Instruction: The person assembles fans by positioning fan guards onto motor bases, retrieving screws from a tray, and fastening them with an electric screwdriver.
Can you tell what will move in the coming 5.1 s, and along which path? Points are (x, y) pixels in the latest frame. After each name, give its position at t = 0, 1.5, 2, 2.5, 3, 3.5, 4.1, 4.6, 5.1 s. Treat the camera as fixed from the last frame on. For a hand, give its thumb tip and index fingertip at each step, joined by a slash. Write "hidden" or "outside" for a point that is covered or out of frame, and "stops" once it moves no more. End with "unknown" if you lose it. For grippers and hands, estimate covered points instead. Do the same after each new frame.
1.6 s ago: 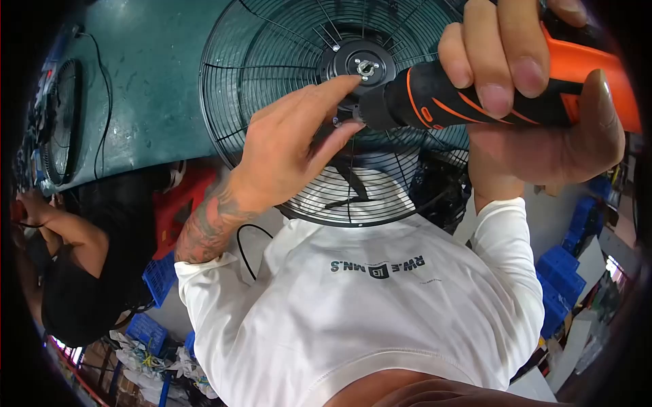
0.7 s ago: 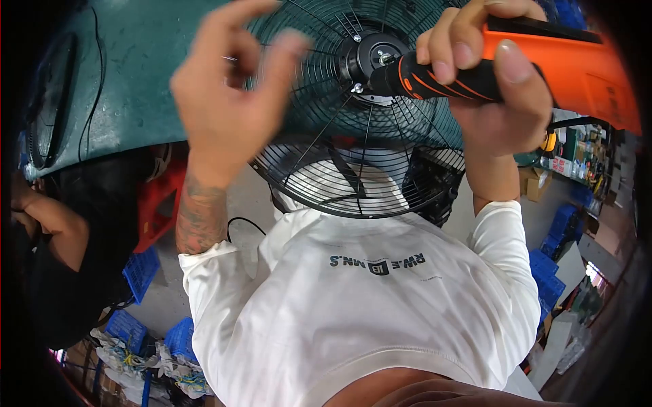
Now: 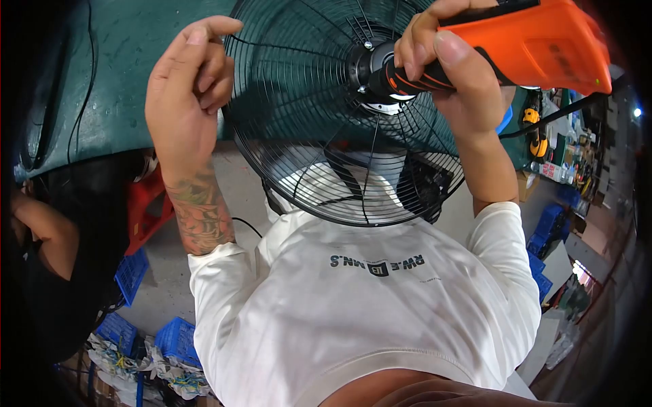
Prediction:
orange and black electric screwdriver: (484, 56) (554, 195) (550, 182) (539, 123) (524, 100) (518, 100) (561, 81) (517, 46) (509, 23)
black wire fan guard with motor: (379, 75) (379, 75) (379, 75) (379, 75) (370, 79) (373, 78) (376, 77) (389, 82) (403, 85)
left hand: (191, 34)/(233, 20) (392, 156)/(386, 142) (399, 165)/(377, 149) (201, 39)/(210, 25) (209, 41)/(213, 36) (210, 41)/(222, 38) (232, 41)/(234, 20) (235, 36)/(230, 17) (237, 39)/(232, 17)
right hand: (447, 44)/(447, 9) (615, 248)/(625, 178) (609, 223)/(613, 156) (572, 119)/(559, 74) (521, 104)/(515, 66) (508, 115)/(490, 73) (566, 58)/(570, 37) (512, 31)/(508, 21) (500, 49)/(492, 27)

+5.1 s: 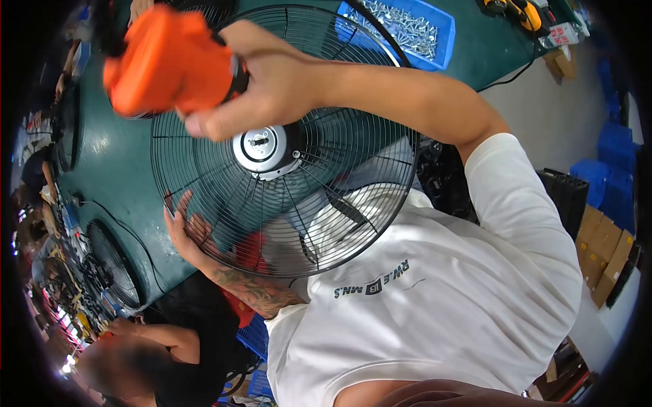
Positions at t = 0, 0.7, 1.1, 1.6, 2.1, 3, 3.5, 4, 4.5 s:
orange and black electric screwdriver: (188, 69) outside (522, 25) (475, 19) (473, 25) (469, 25) (476, 27) stops
black wire fan guard with motor: (275, 144) (284, 140) (284, 140) (282, 144) (286, 134) (92, 156) stops
left hand: (175, 212)/(168, 193) (167, 225)/(158, 216) (278, 56)/(273, 30) (347, 34)/outside (207, 237)/(226, 212) (94, 177)/(112, 167) (378, 169)/(376, 124) (364, 157)/(372, 126) (364, 155)/(368, 125)

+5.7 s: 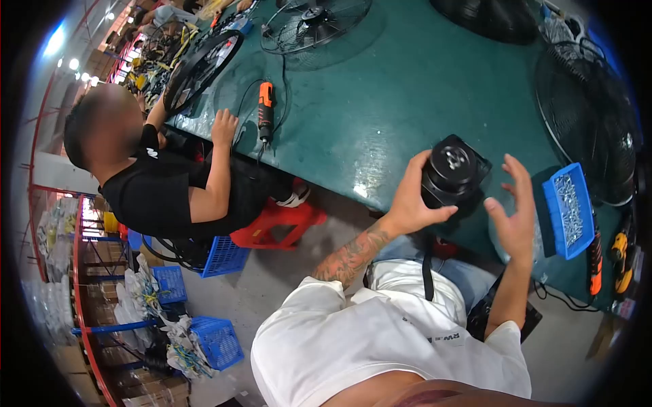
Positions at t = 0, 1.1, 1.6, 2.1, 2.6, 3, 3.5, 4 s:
black fan motor base: (452, 171) (465, 182) (464, 183) (464, 177) stops
black wire fan guard: (586, 117) (586, 117) (586, 117) (586, 117) (594, 120) (575, 87) (439, 76) (460, 181)
left hand: (453, 211)/(433, 150) (457, 222)/(440, 168) (455, 222)/(439, 171) (461, 218)/(439, 169) (461, 217)/(441, 169) (461, 214)/(432, 161) (391, 131)/(389, 95) (356, 157)/(398, 153)
right hand: (488, 201)/(509, 157) (465, 208)/(475, 157) (458, 212)/(474, 159) (613, 167)/(621, 182) (620, 151)/(629, 177) (589, 63)/(602, 88) (468, 211)/(484, 200) (544, 243)/(544, 211)

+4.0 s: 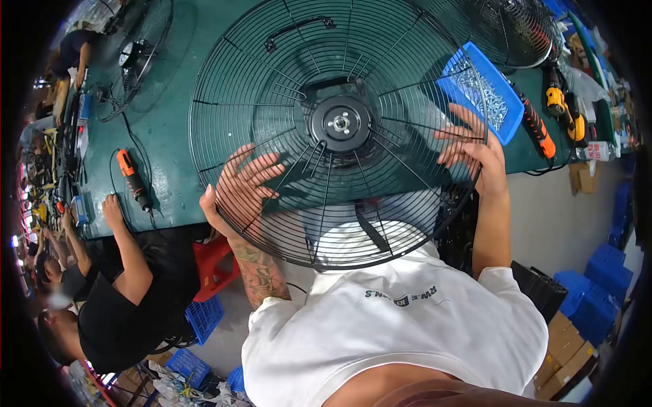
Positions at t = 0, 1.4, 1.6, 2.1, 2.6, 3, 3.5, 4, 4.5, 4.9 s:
orange and black electric screwdriver: (535, 124) (535, 124) (535, 124) (535, 124) (535, 124) (535, 124) (535, 124) (541, 125) (564, 152) (589, 163)
left hand: (205, 188)/(250, 146) (165, 140)/(156, 121) (468, 77)/(477, 61) (492, 133)/(505, 120) (505, 128)/(500, 123) (513, 109)/(495, 109) (493, 94)/(489, 97) (492, 95)/(487, 89) (540, 72)/(522, 80) (472, 150)/(447, 174)
right hand: (469, 146)/(452, 110) (542, 150)/(523, 145) (553, 133)/(536, 132) (545, 129)/(526, 128) (552, 133)/(535, 131) (551, 132)/(535, 130) (552, 131)/(537, 131) (546, 134)/(534, 133) (572, 165)/(560, 152) (610, 142)/(589, 96)

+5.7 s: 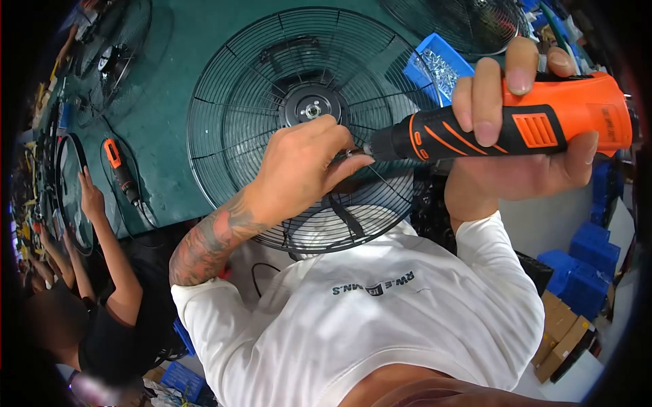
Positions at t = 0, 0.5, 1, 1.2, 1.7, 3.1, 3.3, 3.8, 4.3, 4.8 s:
orange and black electric screwdriver: (504, 124) (373, 20) outside outside (325, 12) (351, 89) (329, 91) (273, 26) (265, 29) (259, 38)
black fan motor base: (311, 108) (311, 108) (311, 108) (311, 108) (311, 108) (311, 108) (311, 108) (311, 108) (302, 115) (298, 116)
black wire fan guard: (314, 122) (314, 122) (314, 122) (314, 122) (310, 124) (303, 125) stops
left hand: (362, 161)/(346, 147) (170, 131)/(179, 117) (148, 157)/(159, 148) (165, 141)/(173, 135) (192, 139)/(200, 133) (300, 164)/(284, 156) (299, 166)/(281, 158) (161, 161)/(165, 140) (188, 151)/(194, 142) (192, 155)/(197, 146)
right hand: (595, 168)/(566, 63) outside outside outside (313, 3)/outside outside outside (235, 7)/outside (225, 37)/(229, 22) (218, 58)/(219, 38)

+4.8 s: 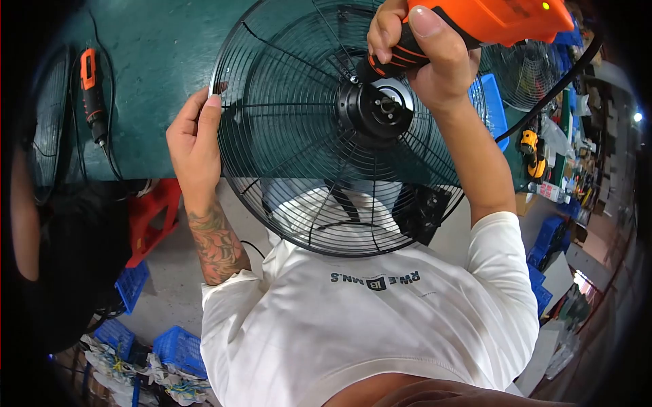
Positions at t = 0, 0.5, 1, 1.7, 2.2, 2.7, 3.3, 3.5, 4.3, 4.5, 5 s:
orange and black electric screwdriver: (453, 31) (456, 33) (442, 25) (553, 122) (557, 198) (556, 198) (546, 203) (546, 200) (507, 145) (481, 123) (479, 132)
left hand: (214, 98)/(220, 87) (216, 93)/(224, 83) (170, 111)/(177, 82) (349, 131)/(329, 128) (360, 146)/(352, 138) (364, 156)/(348, 151) (366, 166)/(353, 158) (366, 169)/(352, 161) (213, 120)/(229, 91) (222, 113)/(232, 72) (239, 116)/(258, 78)
right hand: (420, 17)/outside (408, 17)/outside (413, 26)/outside (609, 110)/(586, 44) (606, 221)/(601, 127) (618, 217)/(613, 130) (610, 226)/(606, 139) (610, 225)/(598, 132) (493, 138)/(486, 75) (459, 117)/(454, 60) (448, 155)/(428, 83)

